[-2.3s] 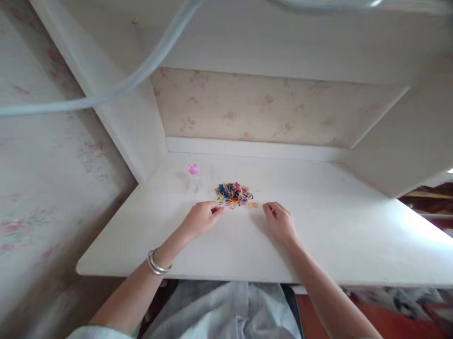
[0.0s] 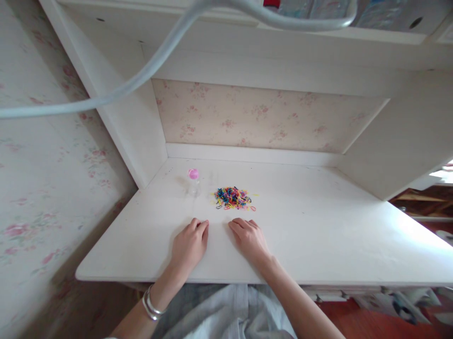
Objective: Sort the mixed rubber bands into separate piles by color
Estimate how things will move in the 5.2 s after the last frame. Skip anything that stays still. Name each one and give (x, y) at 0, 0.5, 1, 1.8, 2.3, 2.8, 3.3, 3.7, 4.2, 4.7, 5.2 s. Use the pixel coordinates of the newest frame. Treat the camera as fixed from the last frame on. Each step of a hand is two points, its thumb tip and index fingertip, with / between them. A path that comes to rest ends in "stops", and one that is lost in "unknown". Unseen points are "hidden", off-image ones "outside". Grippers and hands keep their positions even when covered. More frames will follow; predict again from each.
black rubber band: (219, 206) (219, 206) (219, 206) (219, 206) (219, 208) (224, 207) (245, 225) stops
left hand: (206, 229)/(209, 224) (206, 227)/(207, 226) (204, 229)/(206, 226) (203, 229)/(204, 226) (202, 227)/(202, 229) (202, 228)/(203, 227) (224, 238)/(229, 233) (227, 240)/(233, 233) (227, 239)/(232, 230) stops
right hand: (236, 228)/(229, 226) (235, 228)/(232, 230) (235, 229)/(231, 230) (228, 231)/(230, 237) (217, 208)/(221, 210) (226, 208)/(226, 213) (247, 231)/(242, 231) (254, 226)/(250, 225) (247, 206)/(244, 203) (248, 207)/(245, 207) (256, 206)/(252, 207)

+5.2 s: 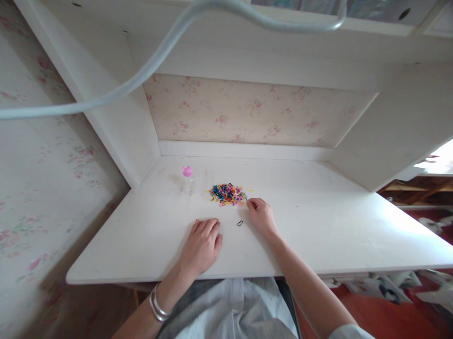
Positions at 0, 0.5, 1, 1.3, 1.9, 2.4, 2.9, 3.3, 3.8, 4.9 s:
blue rubber band: (248, 202) (259, 220) stops
pale pink rubber band: hidden hidden hidden hidden hidden hidden hidden (240, 206) (240, 205) (279, 221)
left hand: (220, 236)/(224, 225) (212, 232)/(217, 226) (187, 235)/(190, 228) (196, 238)/(202, 227) (215, 235)/(220, 230) (216, 235)/(222, 228) (214, 236)/(221, 229) (179, 230)/(182, 225) (186, 234)/(184, 226) (186, 231)/(189, 227)
right hand: (250, 202)/(246, 203) (263, 225)/(259, 227) (250, 229)/(247, 227) (240, 227)/(237, 227) (241, 230)/(237, 228) (241, 229)/(237, 229) (251, 226)/(246, 226) (268, 220)/(264, 222) (243, 209)/(240, 209) (282, 223)/(278, 223)

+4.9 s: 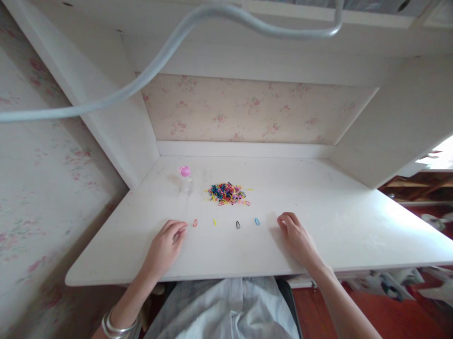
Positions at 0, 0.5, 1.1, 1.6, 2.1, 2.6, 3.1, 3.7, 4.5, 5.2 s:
left hand: (185, 231)/(188, 227) (197, 234)/(200, 223) (195, 234)/(198, 224) (193, 234)/(197, 227) (223, 237)/(224, 229) (222, 236)/(223, 227) (220, 237)/(222, 230) (221, 246)/(222, 251) (221, 205)/(219, 207) (209, 204)/(210, 204)
right hand: (281, 222)/(277, 221) (279, 224)/(274, 224) (279, 222)/(277, 224) (278, 224)/(276, 222) (279, 223)/(275, 222) (243, 228)/(240, 229) (248, 224)/(245, 226) (267, 221)/(263, 222) (262, 206)/(258, 207) (260, 208)/(255, 209)

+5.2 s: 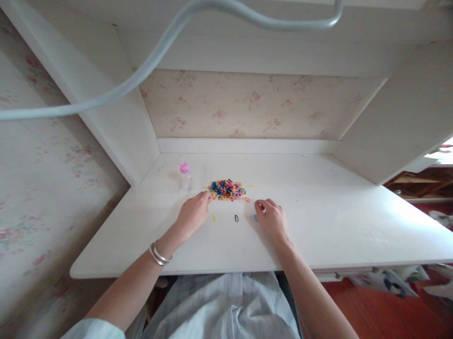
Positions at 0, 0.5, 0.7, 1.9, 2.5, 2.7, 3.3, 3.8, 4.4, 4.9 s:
red rubber band: (211, 198) (189, 215) (190, 217) (186, 219) hidden hidden hidden hidden hidden hidden
red rubber band: (246, 200) (246, 200) (246, 200) (187, 217) hidden hidden hidden hidden hidden hidden
yellow rubber band: hidden hidden hidden hidden hidden hidden hidden (208, 197) (204, 196) (216, 217)
left hand: (207, 201)/(209, 200) (186, 216)/(189, 217) (189, 220)/(190, 219) (185, 223)/(185, 220) (186, 221)/(187, 216) (188, 222)/(191, 216) (188, 219)/(191, 215) (204, 200)/(205, 200) (204, 199)/(204, 201) (211, 221)/(213, 222)
right hand: (259, 204)/(255, 206) (251, 204)/(248, 202) (250, 202)/(247, 202) (189, 215)/(191, 220) (198, 216)/(196, 219) (216, 226)/(212, 230) (226, 234)/(220, 238) (264, 224)/(260, 224) (262, 226)/(256, 226) (260, 226)/(254, 227)

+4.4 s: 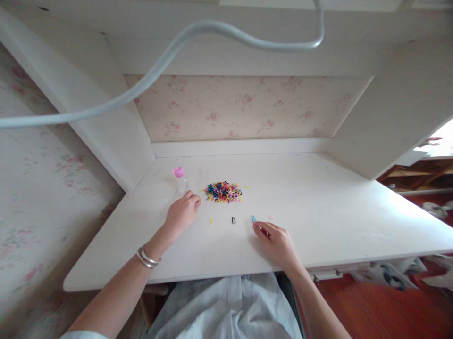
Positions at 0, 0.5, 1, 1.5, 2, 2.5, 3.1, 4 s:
yellow rubber band: (201, 200) (213, 220) (213, 219) (210, 222) (208, 220) (208, 222) (207, 221) hidden
left hand: (200, 202)/(201, 205) (208, 224)/(210, 226) (215, 223)/(213, 221) (206, 229)/(210, 223) (205, 220)/(205, 216) (195, 220)/(197, 221) (203, 222)/(205, 225) (158, 231)/(160, 227)
right hand: (259, 227)/(253, 227) (257, 227)/(252, 229) (257, 228)/(251, 229) (252, 230)/(247, 232) (216, 225)/(214, 226) (215, 225)/(214, 231) (213, 225)/(212, 229) (234, 213)/(231, 214)

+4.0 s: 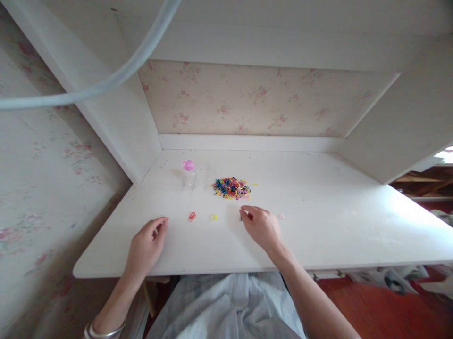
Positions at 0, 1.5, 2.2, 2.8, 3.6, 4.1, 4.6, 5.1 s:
yellow rubber band: hidden hidden hidden hidden (224, 191) (223, 191) (213, 206) (215, 215)
left hand: (167, 224)/(167, 221) (171, 226)/(172, 224) (201, 216)/(202, 217) (228, 197)/(227, 199) (223, 192)/(223, 194) (224, 191)/(225, 192) (212, 209)/(212, 209) (214, 219)/(213, 217)
right hand: (244, 211)/(240, 211) (216, 221)/(216, 226) (254, 229)/(249, 232) (258, 231)/(253, 234) stops

